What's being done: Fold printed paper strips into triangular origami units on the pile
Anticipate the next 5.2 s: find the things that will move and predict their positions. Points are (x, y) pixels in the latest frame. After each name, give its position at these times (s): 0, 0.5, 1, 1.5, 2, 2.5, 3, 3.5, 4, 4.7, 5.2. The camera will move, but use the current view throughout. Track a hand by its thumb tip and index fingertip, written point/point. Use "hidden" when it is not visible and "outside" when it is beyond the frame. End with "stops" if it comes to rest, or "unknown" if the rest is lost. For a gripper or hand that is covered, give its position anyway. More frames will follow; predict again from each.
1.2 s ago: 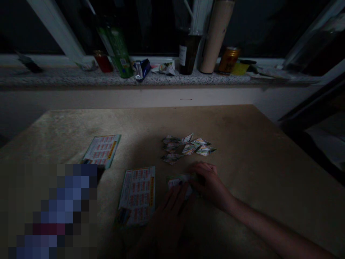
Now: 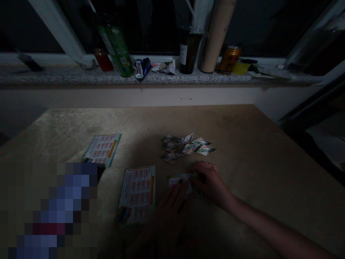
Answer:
left hand: (191, 229)/(194, 194) (194, 230)/(195, 196) (193, 236)/(194, 194) (198, 245)/(197, 200) (196, 241)/(195, 203) (196, 240)/(194, 203) (197, 241)/(193, 201) (195, 238)/(193, 201) (195, 241)/(191, 200) (191, 228)/(190, 194) (185, 215)/(184, 186)
right hand: (192, 179)/(189, 174) (194, 189)/(185, 180) (212, 223)/(195, 196) (210, 222)/(194, 197) (204, 233)/(191, 201) (200, 237)/(188, 202) (198, 234)/(189, 202) (206, 217)/(196, 195) (211, 214)/(199, 200) (210, 216)/(197, 205) (203, 231)/(189, 225)

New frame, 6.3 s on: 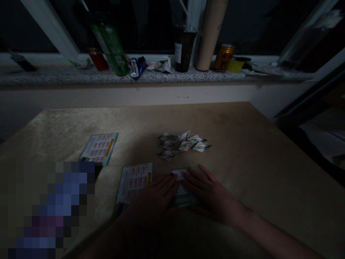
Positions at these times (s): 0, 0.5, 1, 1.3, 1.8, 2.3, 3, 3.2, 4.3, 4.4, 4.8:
green and white printed paper slip: (183, 188) (182, 186) (180, 180) (179, 178) (179, 175) (179, 175) (180, 175) (180, 175) (179, 173) (182, 175) (182, 176)
left hand: (178, 206)/(180, 184) (173, 208)/(179, 186) (171, 212)/(176, 188) (171, 198)/(174, 182) (186, 223)/(187, 184) (188, 222)/(187, 182) (188, 219)/(187, 179) (188, 220)/(187, 179) (189, 222)/(186, 181) stops
right hand: (192, 206)/(182, 184) (192, 201)/(184, 194) (186, 177)/(187, 178) (185, 173)/(187, 174) (185, 174)/(182, 170) (185, 172)/(181, 170) (186, 172)/(183, 168) (186, 172)/(183, 168) (190, 191)/(182, 178) (193, 202)/(184, 182) (197, 211)/(186, 184)

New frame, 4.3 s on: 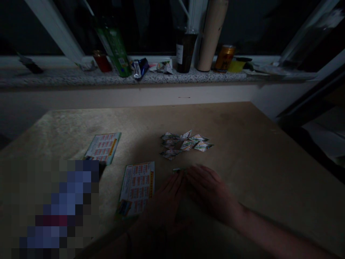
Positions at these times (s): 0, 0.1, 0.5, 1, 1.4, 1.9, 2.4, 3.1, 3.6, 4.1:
left hand: (191, 219)/(187, 179) (191, 220)/(187, 179) (193, 221)/(188, 179) (186, 218)/(182, 183) (181, 217)/(180, 181) (181, 216)/(180, 183) (181, 218)/(180, 185) (181, 220)/(179, 184) stops
right hand: (192, 189)/(184, 176) (194, 200)/(186, 181) (198, 209)/(188, 182) (197, 208)/(187, 183) (196, 207)/(187, 183) (196, 206)/(187, 183) (196, 206)/(187, 183) (193, 206)/(185, 183) (195, 199)/(186, 184) (200, 189)/(193, 184)

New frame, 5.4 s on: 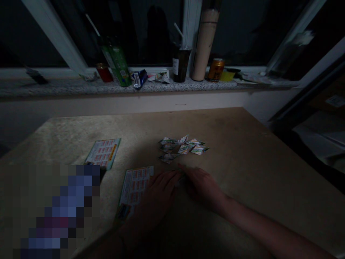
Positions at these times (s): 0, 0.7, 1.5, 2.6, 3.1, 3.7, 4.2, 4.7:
left hand: (173, 186)/(181, 175) (176, 197)/(186, 181) (177, 209)/(184, 183) (175, 217)/(184, 195) (174, 217)/(183, 196) (178, 216)/(183, 196) stops
right hand: (188, 181)/(178, 166) (191, 186)/(182, 176) (196, 183)/(189, 175) (198, 195)/(192, 187) (199, 195)/(195, 190) (186, 186)/(187, 181) (181, 179)/(186, 179) (181, 174)/(185, 176)

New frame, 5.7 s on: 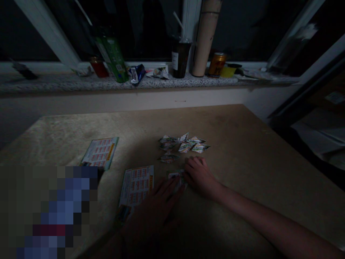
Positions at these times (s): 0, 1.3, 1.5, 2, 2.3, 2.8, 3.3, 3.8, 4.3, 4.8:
left hand: (177, 219)/(186, 188) (178, 219)/(186, 186) (179, 220)/(188, 189) (183, 222)/(189, 189) (185, 227)/(188, 189) (186, 227)/(188, 189) (187, 231)/(187, 189) stops
right hand: (184, 173)/(185, 174) (184, 174)/(184, 173) (184, 174)/(184, 173) (184, 174)/(184, 173) (184, 174)/(184, 173) (194, 192)/(185, 183) (196, 193)/(188, 183) (198, 186)/(191, 180) (199, 184)/(193, 178) (199, 184)/(193, 176)

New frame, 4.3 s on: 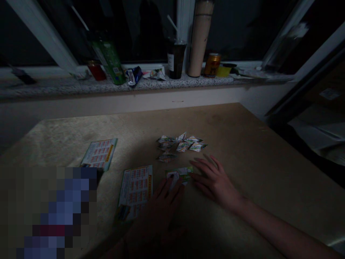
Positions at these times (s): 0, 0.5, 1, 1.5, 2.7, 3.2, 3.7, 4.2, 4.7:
left hand: (187, 230)/(186, 188) (187, 230)/(186, 188) (185, 229)/(186, 188) (179, 199)/(185, 185) (171, 194)/(178, 181) (173, 196)/(179, 176) (173, 197)/(183, 180) (175, 200)/(182, 183) (176, 200)/(183, 183)
right hand: (197, 182)/(191, 177) (197, 182)/(191, 175) (195, 186)/(188, 178) (193, 191)/(188, 188) (187, 174)/(187, 173) (187, 173)/(186, 160) (186, 175)/(181, 160) (185, 173)/(183, 159) (185, 178)/(178, 175)

